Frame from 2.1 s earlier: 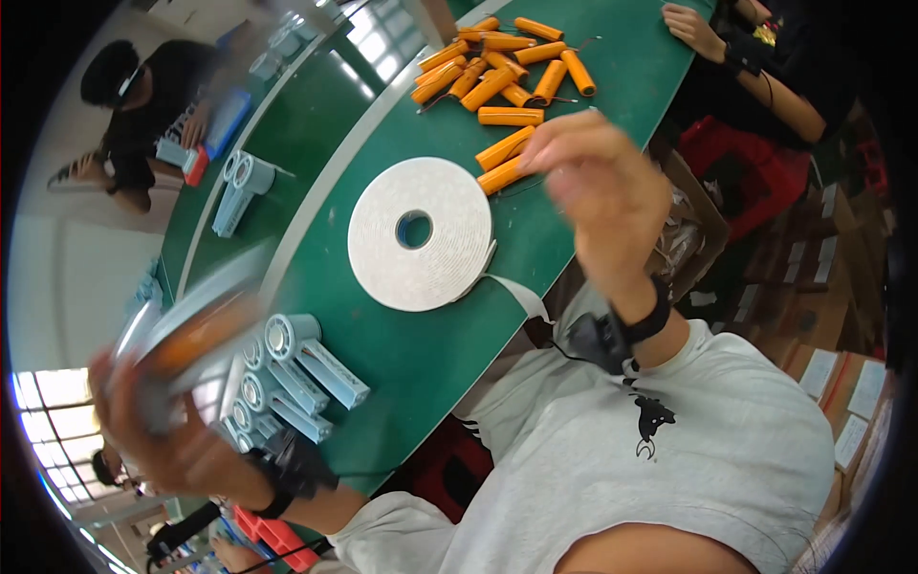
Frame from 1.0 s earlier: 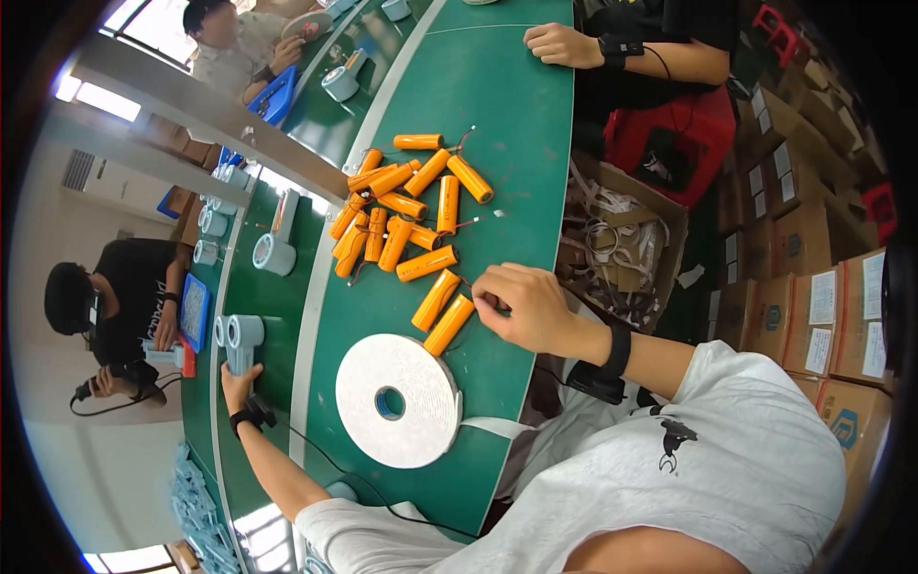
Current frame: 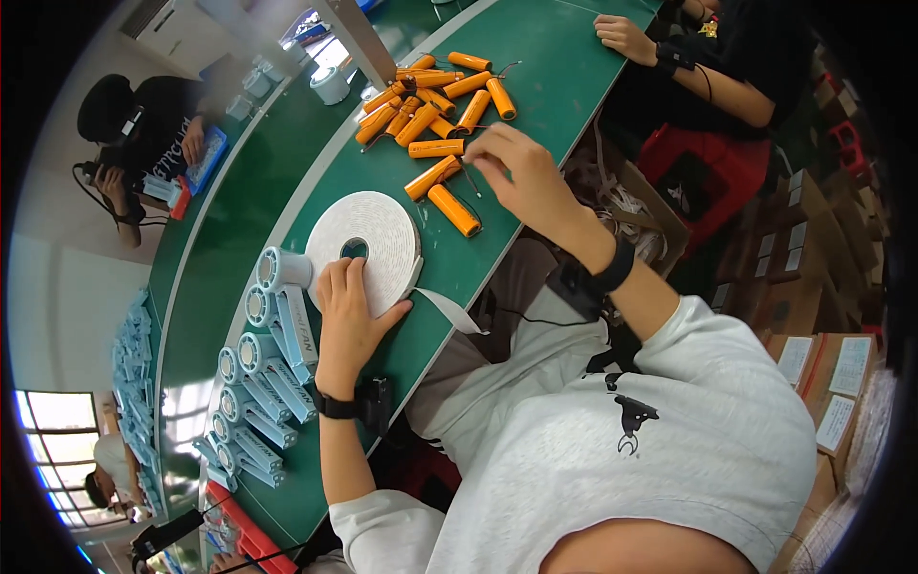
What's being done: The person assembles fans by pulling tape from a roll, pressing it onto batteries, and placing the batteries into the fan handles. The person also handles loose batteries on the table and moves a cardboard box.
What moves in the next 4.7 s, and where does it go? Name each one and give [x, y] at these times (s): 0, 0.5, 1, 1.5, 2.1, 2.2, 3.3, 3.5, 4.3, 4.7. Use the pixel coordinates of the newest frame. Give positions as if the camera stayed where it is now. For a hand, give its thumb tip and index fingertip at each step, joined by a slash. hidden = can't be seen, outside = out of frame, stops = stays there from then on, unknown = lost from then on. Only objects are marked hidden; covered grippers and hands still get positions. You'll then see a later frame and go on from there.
white foam tape roll: [361, 253] [333, 219] [224, 260] [256, 237] [309, 219] [314, 219] [399, 213] stops
light blue fan housing: [291, 298] [291, 298] [291, 298] [291, 298] [291, 298] [291, 298] [291, 298] [291, 298] [362, 347] [359, 353]
orange battery with wire: [453, 210] [462, 254] [472, 233] [294, 172] [380, 149] [384, 144] [462, 228] [472, 230] [325, 365] [342, 364]
left hand: [396, 308]/[357, 254] [411, 283]/[346, 230] [317, 255]/[220, 266] [334, 253]/[263, 239] [376, 252]/[311, 219] [379, 253]/[315, 218] [375, 339]/[342, 282] [398, 315]/[382, 249] [372, 364]/[369, 350] [368, 356]/[356, 355]
right hand: [462, 202]/[460, 175] [435, 293]/[437, 267] [458, 233]/[440, 219] [277, 174]/[285, 147] [339, 99]/[333, 124] [353, 86]/[343, 111] [462, 245]/[449, 215] [491, 224]/[488, 185] [404, 361]/[367, 332] [420, 362]/[400, 349]

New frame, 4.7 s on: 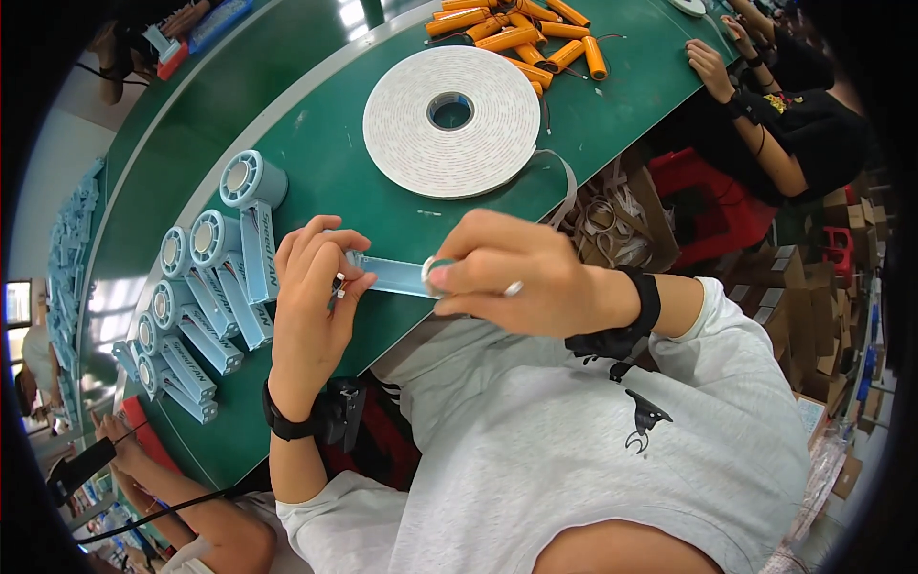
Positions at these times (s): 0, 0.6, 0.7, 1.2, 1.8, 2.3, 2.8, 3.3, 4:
white foam tape roll: [450, 119] [450, 119] [450, 119] [450, 119] [446, 120] [364, 105] [263, 116] [229, 152] [317, 32]
light blue fan housing: [376, 271] [374, 280] [371, 274] [247, 67] outside stops
orange battery with wire: [440, 277] [417, 300] [410, 290] [275, 41] outside outside outside outside hidden
orange battery with wire: [542, 69] [542, 69] [542, 69] [542, 69] [542, 69] [587, 87] [510, 119] [408, 70] [480, 6]
left hand: [365, 279]/[353, 274] [351, 267]/[332, 250] [354, 273]/[334, 241] [205, 111]/[202, 65] [415, 211]/[413, 111] [415, 196]/[346, 124] [354, 164]/[248, 131] [328, 189]/[214, 172] [397, 117]/[323, 46]
right hand: [449, 300]/[441, 276] [420, 287]/[390, 265] [408, 286]/[382, 256] [570, 93]/[557, 74] [594, 99]/[606, 98] [580, 80]/[564, 74] [453, 152]/[456, 152] [384, 69]/[365, 56] outside

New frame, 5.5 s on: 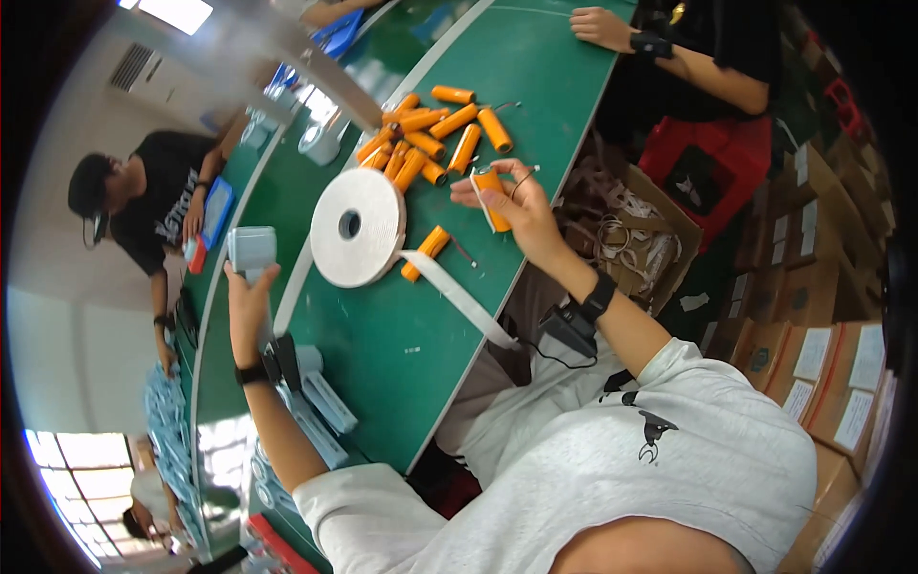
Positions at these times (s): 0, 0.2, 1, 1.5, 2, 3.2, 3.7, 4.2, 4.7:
white foam tape roll: [357, 227] [357, 227] [357, 227] [357, 227] [357, 227] [357, 227] [357, 227] [346, 230] [255, 360]
light blue fan housing: [254, 255] [338, 353] [397, 375] [383, 372] [374, 383] [302, 509] [242, 335] [261, 289] [261, 289]
light blue fan housing: [234, 251] [299, 341] [319, 369] [319, 369] [319, 369] hidden hidden hidden hidden
orange battery with wire: [493, 199] [453, 229] [375, 404] [349, 413] [374, 404] hidden [240, 325] [253, 313] [253, 313]
orange battery with wire: [425, 254] [425, 254] [425, 254] [425, 254] [425, 254] [431, 241] [466, 234] [440, 245] [435, 332]
left hand: [277, 272]/[246, 255] [355, 362]/[289, 337] [406, 370]/[401, 337] [409, 363]/[406, 348] [395, 357]/[384, 355] [290, 511]/[269, 496] [242, 341]/[227, 332] [385, 281]/[334, 232] [334, 360]/[254, 360]
right hand: [483, 187]/[478, 167] [466, 222]/[456, 195] [445, 333]/[414, 315] [436, 362]/[414, 346] [450, 352]/[436, 348] [446, 228]/[433, 219] [475, 229]/[466, 213] [426, 269]/[441, 256] [437, 371]/[427, 349]

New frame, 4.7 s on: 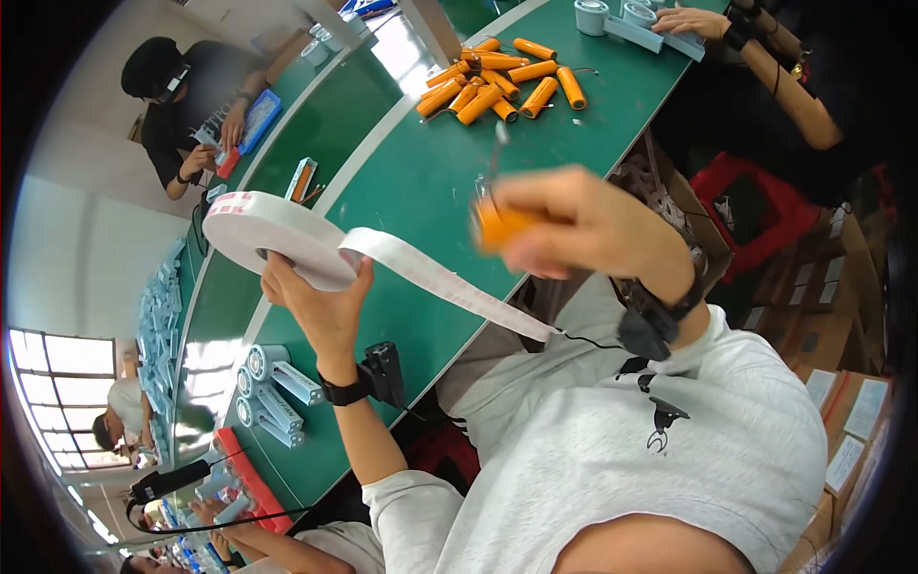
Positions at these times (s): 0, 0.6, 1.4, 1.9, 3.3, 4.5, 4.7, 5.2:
white foam tape roll: [280, 241] [334, 230] [431, 191] [431, 191] [431, 191] [328, 228] [322, 236] [301, 235]
light blue fan housing: [281, 372] [281, 372] [297, 372] [368, 324] [266, 228] [297, 173] stops
orange battery with wire: [505, 225] [370, 154] [506, 127] [313, 305] [275, 214] [301, 157] stops
orange battery with wire: [539, 98] [539, 98] [539, 98] [539, 98] hidden [515, 137] [523, 155] [452, 218]
left hand: [363, 264]/[276, 245] [413, 258]/[335, 232] [285, 350]/[262, 339] [385, 336]/[371, 317] [255, 268]/[233, 239] [381, 257]/[322, 237] [373, 258]/[313, 244] [378, 266]/[306, 242]
right hand: [501, 262]/[490, 243] [348, 136]/[343, 137] [531, 105]/[513, 63] [403, 295]/[362, 262] [510, 124]/[496, 116] [521, 154]/[515, 135] [540, 153]/[532, 142] [413, 267]/[419, 256]

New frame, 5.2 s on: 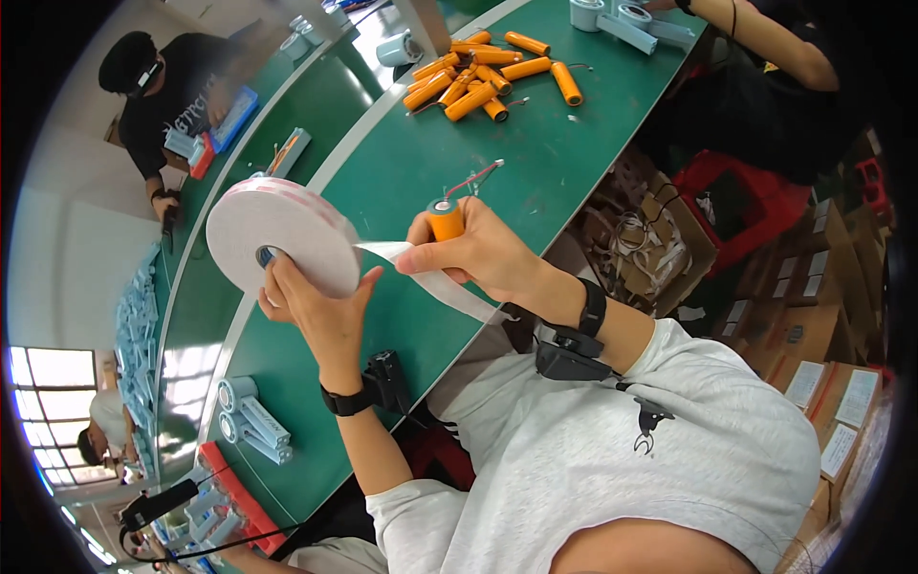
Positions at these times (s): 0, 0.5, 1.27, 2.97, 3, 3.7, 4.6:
white foam tape roll: [281, 244] [254, 266] [354, 268] [366, 246] stops
light blue fan housing: [251, 406] [251, 406] [251, 406] [332, 365] [331, 367] [330, 368] [310, 369]
orange battery with wire: [448, 224] [385, 213] hidden [324, 388] [326, 389] [329, 375] [310, 373]
left hand: [362, 273]/[286, 249] [337, 264]/[250, 273] [421, 298]/[353, 253] [350, 355]/[341, 349] [348, 353]/[339, 347] [335, 342]/[335, 331] [333, 339]/[333, 340]
right hand: [405, 278]/[410, 265] [370, 229]/[367, 223] outside [385, 356]/[367, 342] [386, 355]/[368, 343] [390, 334]/[377, 329] [384, 349]/[379, 336]

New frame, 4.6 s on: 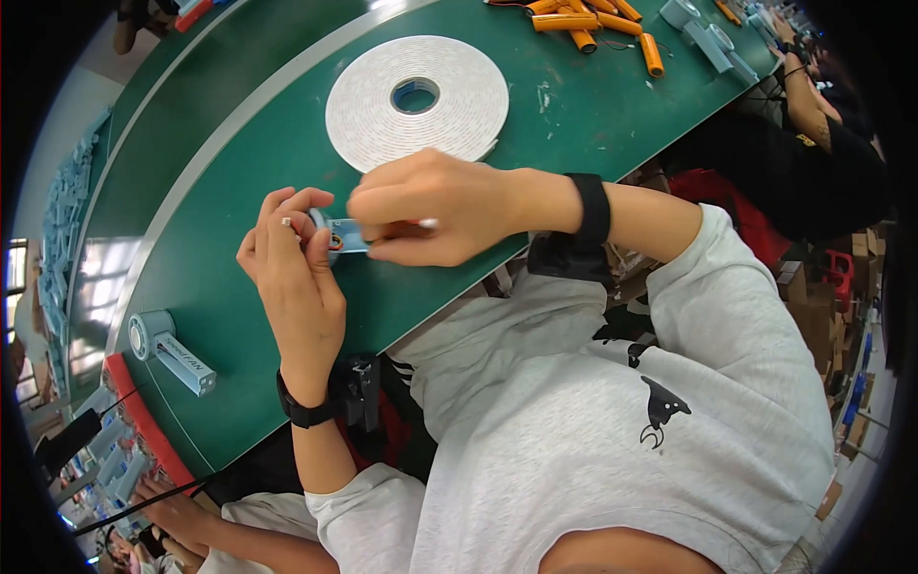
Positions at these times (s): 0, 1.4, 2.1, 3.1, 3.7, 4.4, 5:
white foam tape roll: [416, 105] [416, 105] [380, 55] [257, 69] [351, 58] [423, 90] [423, 90]
light blue fan housing: [341, 235] [202, 93] outside stops
light blue fan housing: [168, 349] [168, 349] [168, 349] [168, 349] [168, 349] [214, 311] [359, 291]
orange battery with wire: [384, 231] [216, 70] outside outside hidden hidden hidden
orange battery with wire: [565, 22] [514, 5] [543, 114] outside outside [586, 82] [431, 220]
left hand: [316, 224]/[313, 226] [201, 109]/[174, 93] [404, 161]/[346, 74] [349, 153]/[234, 91] [430, 193]/[355, 110] [196, 289]/[166, 287] [332, 301]/[330, 283]
right hand: [391, 250]/[395, 229] [522, 26]/[521, 27] [496, 148]/[482, 120] outside outside [602, 97]/[569, 36] [436, 237]/[399, 186]

